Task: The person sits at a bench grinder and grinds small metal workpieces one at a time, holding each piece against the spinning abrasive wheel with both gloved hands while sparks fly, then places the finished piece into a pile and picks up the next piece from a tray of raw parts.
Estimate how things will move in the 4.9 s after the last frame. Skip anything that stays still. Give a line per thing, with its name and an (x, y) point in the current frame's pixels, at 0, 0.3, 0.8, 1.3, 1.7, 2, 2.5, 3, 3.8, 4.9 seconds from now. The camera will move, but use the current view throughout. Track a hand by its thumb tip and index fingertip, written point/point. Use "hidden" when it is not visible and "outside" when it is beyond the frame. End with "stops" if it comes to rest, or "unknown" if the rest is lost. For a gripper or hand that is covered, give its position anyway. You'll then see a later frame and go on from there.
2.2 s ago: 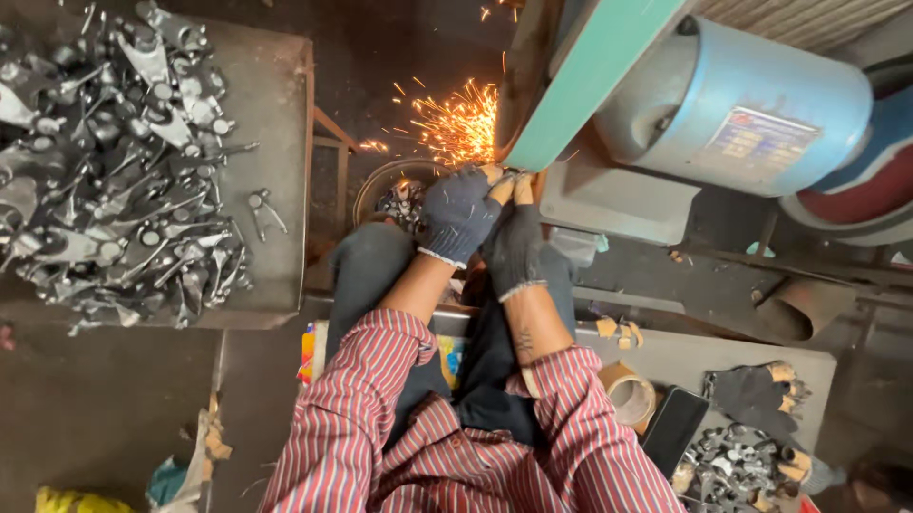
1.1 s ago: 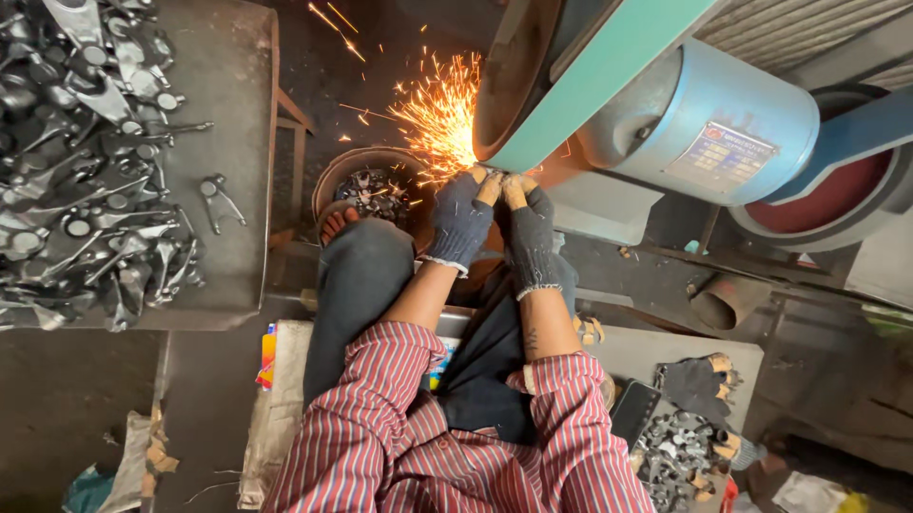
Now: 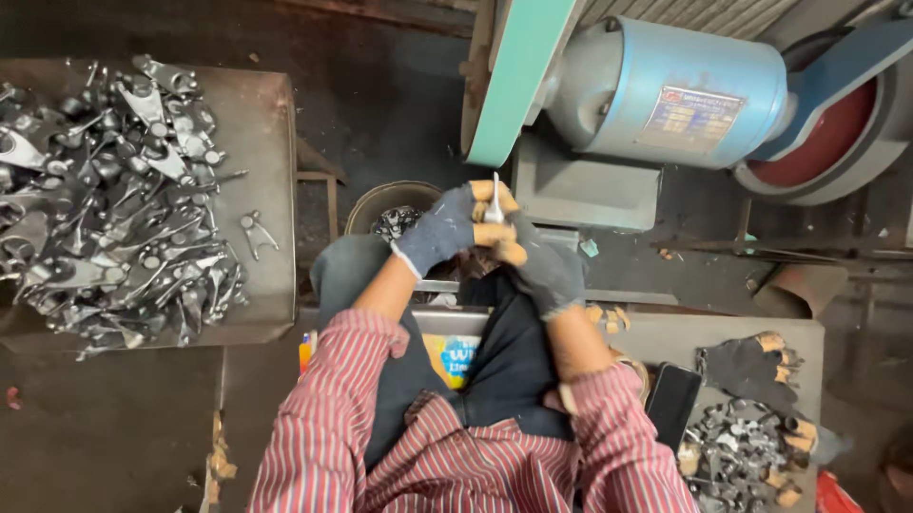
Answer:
forked metal workpiece: (494, 204) (481, 187) (488, 234) (488, 229) (478, 184) (482, 188) (481, 196) (516, 186) hidden hidden
forked metal workpiece: (254, 229) (254, 229) (254, 229) (254, 229) (254, 229) (254, 229) (254, 229) (254, 229) hidden (470, 257)
left hand: (503, 237)/(507, 216) (481, 204)/(491, 196) (484, 252)/(487, 201) (503, 268)/(509, 233) (482, 202)/(493, 198) (491, 208)/(498, 190) (473, 203)/(471, 194) (503, 200)/(503, 195) (279, 198)/(272, 197) (453, 267)/(440, 231)
right hand: (488, 244)/(482, 192) (478, 200)/(470, 215) (479, 263)/(503, 200) (494, 258)/(483, 215) (474, 190)/(471, 194) (477, 197)/(470, 194) (485, 207)/(476, 210) (522, 197)/(511, 194) (416, 260)/(419, 237) (486, 276)/(489, 237)

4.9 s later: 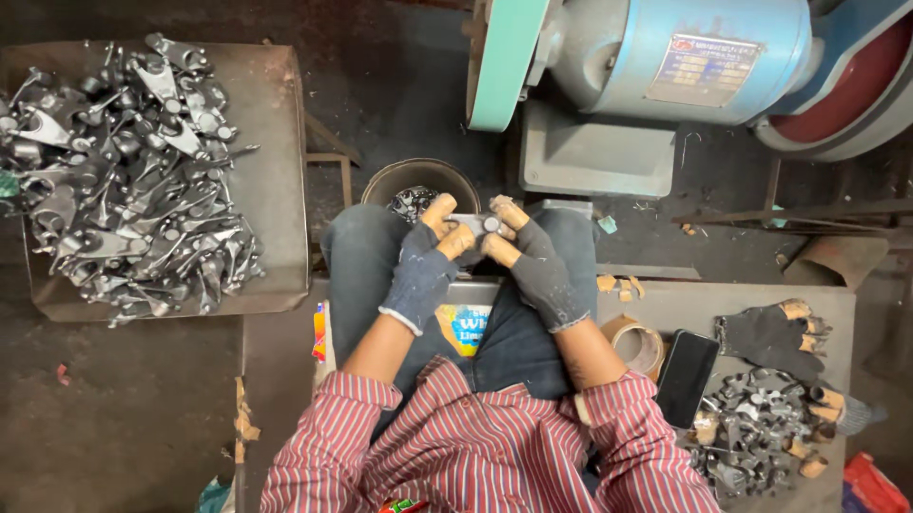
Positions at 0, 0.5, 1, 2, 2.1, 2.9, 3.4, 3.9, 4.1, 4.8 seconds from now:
forked metal workpiece: (478, 225) (483, 194) (481, 147) (500, 167) (486, 145) (486, 159) (493, 164) (484, 147) (473, 147) (500, 144)
left hand: (462, 237)/(449, 203) (474, 210)/(472, 202) (474, 161)/(481, 161) (493, 199)/(496, 181) (481, 178)/(484, 167) (496, 169)/(487, 149) (499, 185)/(508, 188) (485, 166)/(498, 156) (478, 159)/(477, 161) (508, 154)/(507, 158)
right hand: (495, 244)/(498, 207) (491, 199)/(469, 205) (492, 162)/(479, 166) (500, 175)/(506, 161) (487, 159)/(478, 160) (500, 155)/(481, 162) (522, 161)/(507, 172) (489, 150)/(481, 165) (492, 153)/(487, 157) (526, 155)/(515, 155)

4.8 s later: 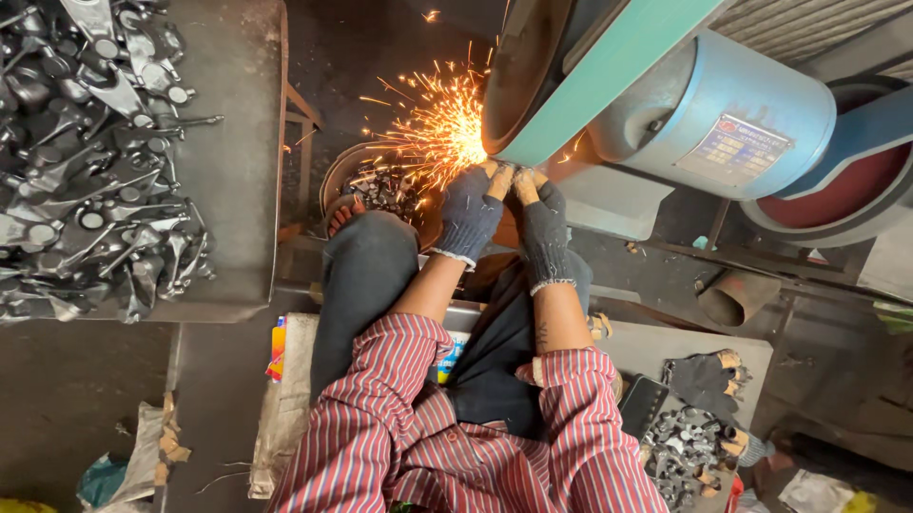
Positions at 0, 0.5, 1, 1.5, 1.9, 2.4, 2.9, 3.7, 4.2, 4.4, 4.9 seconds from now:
forked metal workpiece: (508, 165) (540, 202) (490, 330) (488, 340) (475, 321) (496, 256) (487, 182) (495, 252) (487, 182) (482, 182) (494, 214)
left hand: (509, 172)/(504, 173) (531, 207)/(534, 212) (462, 310)/(487, 299) (454, 328)/(477, 311) (454, 332)/(458, 315) (490, 281)/(495, 223) (490, 190)/(499, 183) (513, 287)/(510, 225) (493, 190)/(501, 178) (480, 190)/(489, 187) (504, 253)/(519, 209)
right hand: (526, 176)/(513, 171) (522, 241)/(538, 213) (479, 358)/(521, 318) (471, 377)/(503, 327) (488, 357)/(491, 306) (488, 288)/(490, 265) (492, 202)/(482, 186) (506, 250)/(471, 238) (476, 201)/(474, 180) (478, 190)/(475, 189) (507, 207)/(490, 211)

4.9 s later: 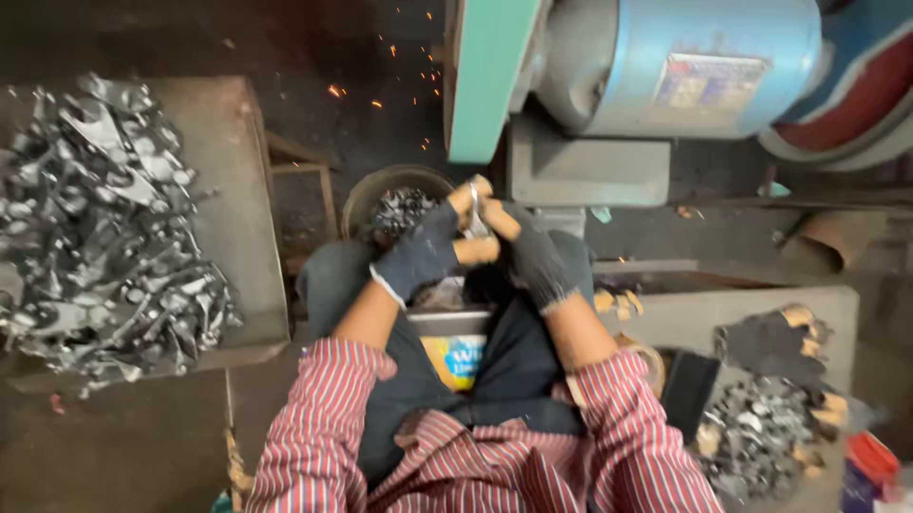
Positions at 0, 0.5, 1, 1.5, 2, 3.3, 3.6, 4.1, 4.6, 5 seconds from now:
forked metal workpiece: (475, 214) (486, 164) (514, 150) (257, 169) hidden hidden hidden hidden hidden hidden
forked metal workpiece: hidden hidden hidden hidden (460, 199) (485, 198) (478, 167) (485, 165) (480, 173) (468, 164)
left hand: (488, 250)/(495, 204) (479, 175)/(473, 173) (517, 174)/(507, 177) (261, 190)/(241, 170) (455, 226)/(461, 218) (481, 219)/(466, 185) (466, 195)/(472, 181) (485, 184)/(485, 173) (467, 192)/(466, 175) (463, 175)/(466, 160)
right hand: (489, 203)/(475, 211) (486, 178)/(477, 183) (529, 146)/(505, 139) (416, 287)/(409, 258) (476, 203)/(452, 205) (493, 203)/(504, 177) (475, 177)/(470, 170) (482, 171)/(480, 175) (472, 178)/(465, 175) (468, 167)/(465, 173)

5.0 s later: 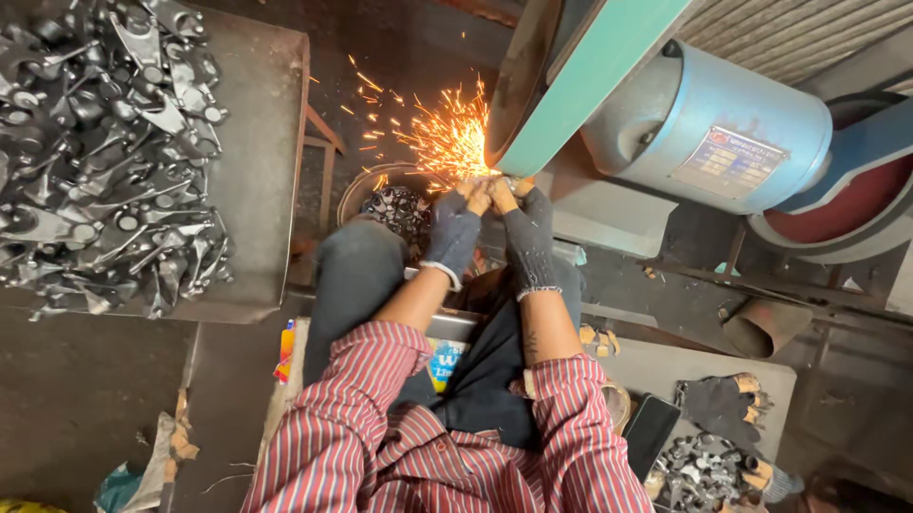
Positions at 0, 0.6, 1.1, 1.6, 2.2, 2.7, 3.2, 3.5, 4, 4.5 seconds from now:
forked metal workpiece: (495, 180) (513, 183) (494, 229) (495, 204) (502, 239) (504, 242) (481, 202) (490, 204) (482, 181) (534, 186)
left hand: (488, 188)/(493, 176) (511, 190)/(511, 188) (483, 270)/(485, 216) (503, 217)/(512, 201) (482, 267)/(504, 212) (512, 284)/(526, 244) (467, 215)/(482, 196) (497, 227)/(509, 199) (476, 193)/(473, 184) (534, 216)/(536, 215)
right hand: (496, 182)/(489, 187) (527, 194)/(516, 190) (490, 246)/(496, 235) (480, 219)/(478, 188) (483, 265)/(525, 202) (501, 272)/(497, 245) (477, 220)/(478, 206) (479, 224)/(480, 200) (484, 196)/(474, 200) (547, 179)/(533, 182)

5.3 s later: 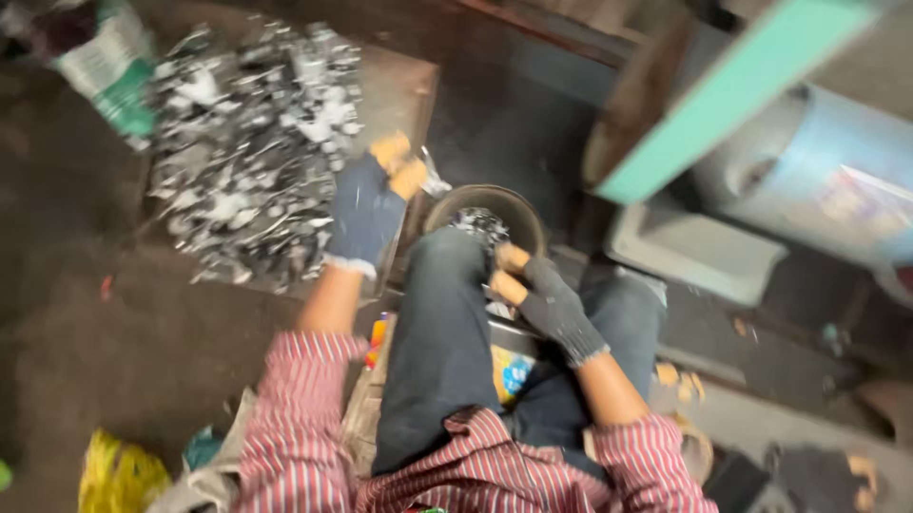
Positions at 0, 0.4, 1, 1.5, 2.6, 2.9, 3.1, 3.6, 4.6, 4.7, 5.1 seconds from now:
forked metal workpiece: hidden (554, 261) (597, 210) (604, 215) (595, 213) (589, 206) (597, 216) (580, 203) (589, 247) (583, 257) (585, 228)
left hand: (413, 172)/(402, 147) (557, 273)/(559, 265) (588, 211)/(589, 210) (602, 219)/(598, 215) (592, 232)/(584, 228) (586, 215)/(579, 208) (572, 229)/(582, 240) (572, 208)/(574, 204) (574, 285)/(574, 247) (576, 286)/(585, 238) (591, 248)/(599, 228)
right hand: (496, 289)/(495, 282) (575, 263)/(561, 250) (602, 224)/(595, 220) (621, 222)/(610, 217) (597, 214)/(584, 215) (600, 214)/(580, 204) (590, 216)/(582, 219) (584, 214)/(579, 216) (591, 276)/(599, 266) (582, 277)/(584, 267) (581, 241)/(573, 213)

